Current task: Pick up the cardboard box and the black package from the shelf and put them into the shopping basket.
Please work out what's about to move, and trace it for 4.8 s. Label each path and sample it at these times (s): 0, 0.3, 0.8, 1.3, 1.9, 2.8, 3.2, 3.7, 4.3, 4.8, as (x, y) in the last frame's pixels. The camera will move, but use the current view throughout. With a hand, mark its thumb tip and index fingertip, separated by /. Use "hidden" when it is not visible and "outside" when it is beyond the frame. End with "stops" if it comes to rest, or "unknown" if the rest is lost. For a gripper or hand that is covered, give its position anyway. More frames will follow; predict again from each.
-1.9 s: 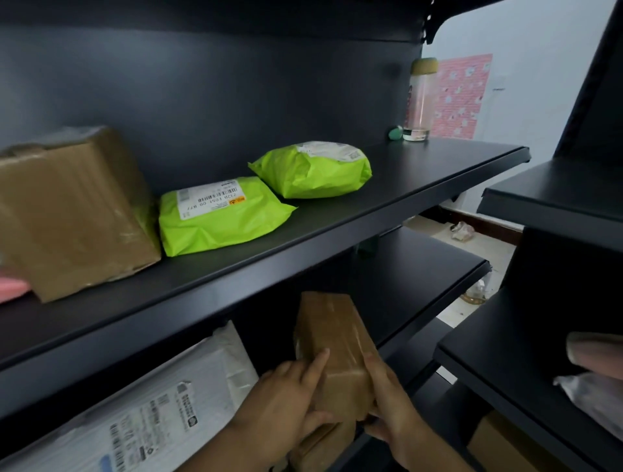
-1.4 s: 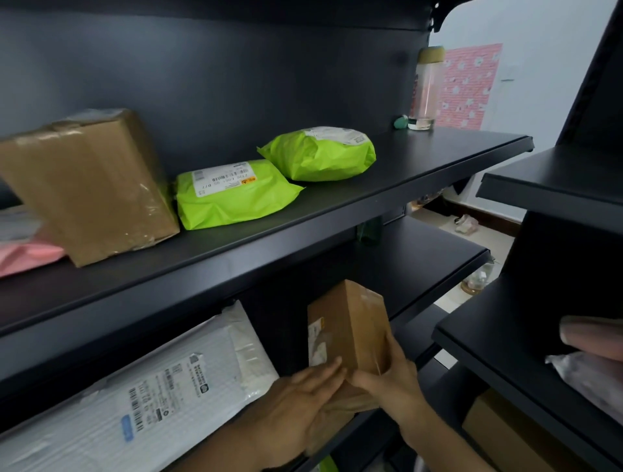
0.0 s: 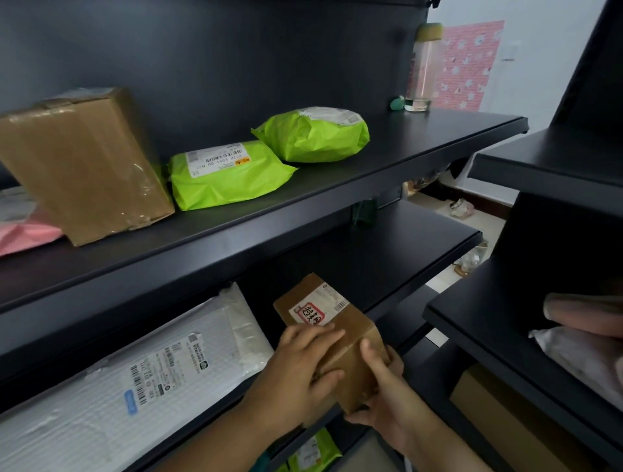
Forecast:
narrow cardboard box with red-bordered sticker: (331, 336) (368, 371) outside outside hidden hidden hidden hidden hidden hidden
left hand: (347, 371)/(350, 321) (387, 442)/(402, 374) outside unknown
right hand: (359, 341)/(376, 344) (396, 389)/(428, 379) outside unknown

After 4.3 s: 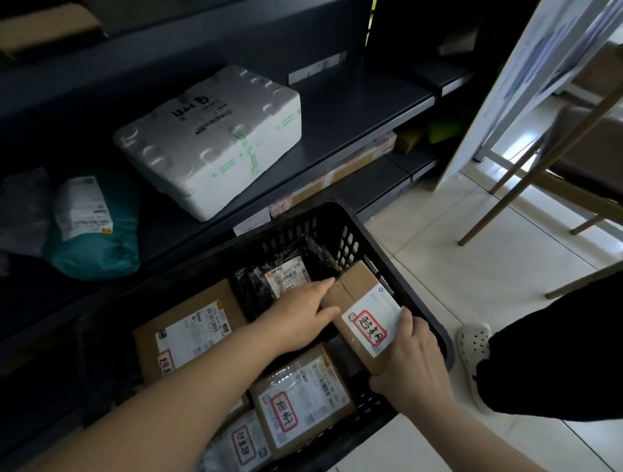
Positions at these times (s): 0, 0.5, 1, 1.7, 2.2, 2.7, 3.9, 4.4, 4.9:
narrow cardboard box with red-bordered sticker: (366, 316) (368, 319) (373, 309) (365, 313) (361, 309) (379, 340) stops
black plastic package: (282, 277) (294, 290) (293, 284) (238, 243) (248, 276) (262, 257) (299, 253) (293, 256) (297, 270)
left hand: (341, 304)/(336, 271) (284, 276)/(269, 236) (277, 274)/(269, 269) (208, 249)/(181, 254) (218, 278)/(193, 288) (227, 273)/(210, 273) (260, 279)/(264, 264) (262, 270)/(253, 246) (263, 254)/(260, 267)
right hand: (361, 370)/(401, 296) (348, 355)/(388, 280) (352, 347)/(402, 278) (345, 353)/(383, 300) (340, 340)/(376, 297) (295, 276)/(334, 221) (330, 247)/(343, 207) (321, 240)/(324, 238) (320, 241)/(321, 244)

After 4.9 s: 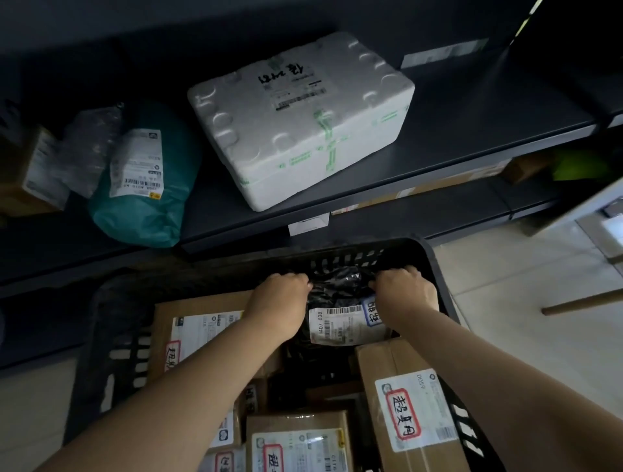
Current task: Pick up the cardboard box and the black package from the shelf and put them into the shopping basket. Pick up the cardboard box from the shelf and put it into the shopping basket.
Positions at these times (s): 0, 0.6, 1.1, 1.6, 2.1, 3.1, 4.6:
left hand: (308, 276)/(300, 287) (318, 326)/(321, 283) (330, 336)/(318, 270) (322, 332)/(314, 277) (303, 319)/(316, 287) unknown
right hand: (381, 281)/(381, 282) (375, 279)/(376, 282) (374, 326)/(369, 271) (362, 315)/(356, 273) (372, 304)/(364, 270) unknown

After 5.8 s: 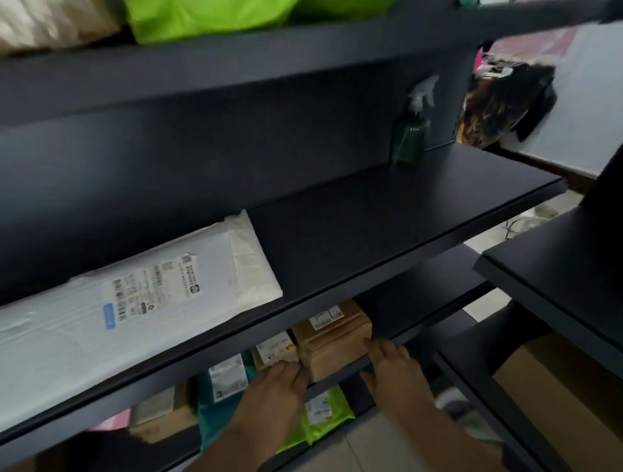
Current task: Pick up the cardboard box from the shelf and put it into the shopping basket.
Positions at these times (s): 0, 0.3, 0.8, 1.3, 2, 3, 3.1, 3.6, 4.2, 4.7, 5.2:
large taped brown box: (333, 338) (325, 335) (320, 331) (338, 335) (322, 338) stops
small cardboard box with white label: (274, 350) (274, 350) (274, 350) (267, 343) (267, 350) (291, 331) stops
teal mailer bag: (224, 391) (224, 391) (224, 391) (224, 391) (230, 394) (243, 374) (248, 368) (254, 357) stops
cardboard box with green writing: (161, 413) (161, 413) (161, 413) (161, 413) (161, 413) (158, 406) (166, 402) (186, 397) (191, 391) (196, 388) (202, 385)
pink mailer bag: (112, 421) (112, 421) (112, 421) (112, 421) (112, 421) (112, 421) (112, 421) (112, 421) (113, 395) (135, 410) (142, 404)
left hand: (294, 437)/(306, 392) (317, 409)/(319, 356) (317, 364)/(312, 335) (304, 372)/(297, 336) (238, 426)/(225, 419) (195, 419)/(196, 405) (170, 423)/(163, 407) (163, 415)/(164, 390) (141, 398)/(118, 375) (159, 433)/(150, 405) outside/(121, 446)
right hand: (360, 364)/(362, 329) (334, 355)/(345, 315) (331, 359)/(341, 321) (328, 360)/(342, 316) (281, 391)/(276, 354) (226, 413)/(226, 379) (233, 407)/(232, 377) (165, 434)/(167, 391) (190, 402)/(170, 389) (201, 405)/(178, 392) (210, 401)/(179, 383)

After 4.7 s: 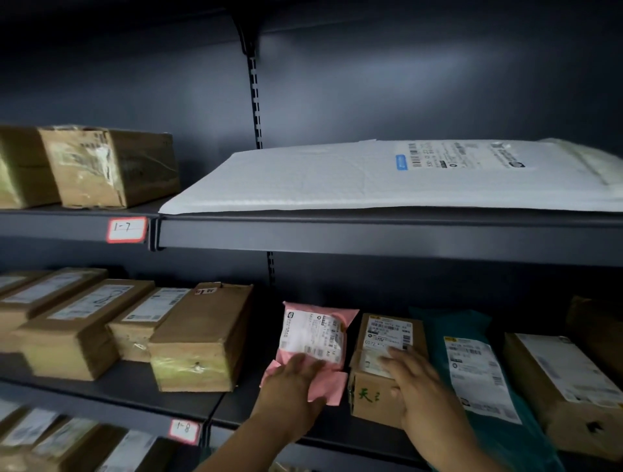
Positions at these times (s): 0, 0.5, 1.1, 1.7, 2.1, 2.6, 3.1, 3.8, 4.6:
wide cardboard box with yellow tape: (202, 336) (202, 336) (202, 336) (203, 338) (211, 341) (175, 371) (178, 377) (174, 371) (195, 387)
cardboard box with green writing: (387, 368) (401, 372) stops
left hand: (325, 394)/(326, 356) (289, 422)/(297, 369) (147, 396)/(160, 351) (158, 331)/(168, 336) (155, 350)/(164, 347) (128, 338)/(151, 325) (102, 384)/(117, 365) (78, 377)/(125, 319) (178, 368)/(195, 302)
right hand: (393, 391)/(371, 353) (417, 388)/(384, 337) (214, 381)/(226, 332) (204, 340)/(232, 336) (208, 383)/(224, 358) (152, 397)/(164, 376) (209, 345)/(259, 324) (186, 406)/(245, 355) (133, 468)/(231, 324)

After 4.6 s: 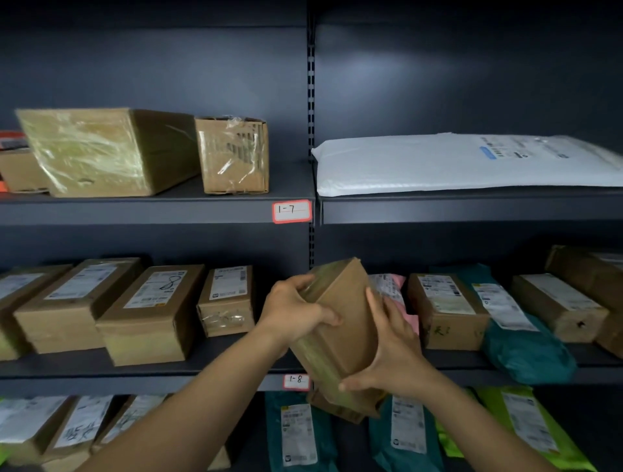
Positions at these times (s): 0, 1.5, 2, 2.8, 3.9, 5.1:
wide cardboard box with yellow tape: (339, 336) (548, 405) outside hidden hidden hidden
left hand: (345, 319)/(319, 271) outside/(505, 381) unknown
right hand: (338, 392)/(374, 282) outside/(602, 426) unknown

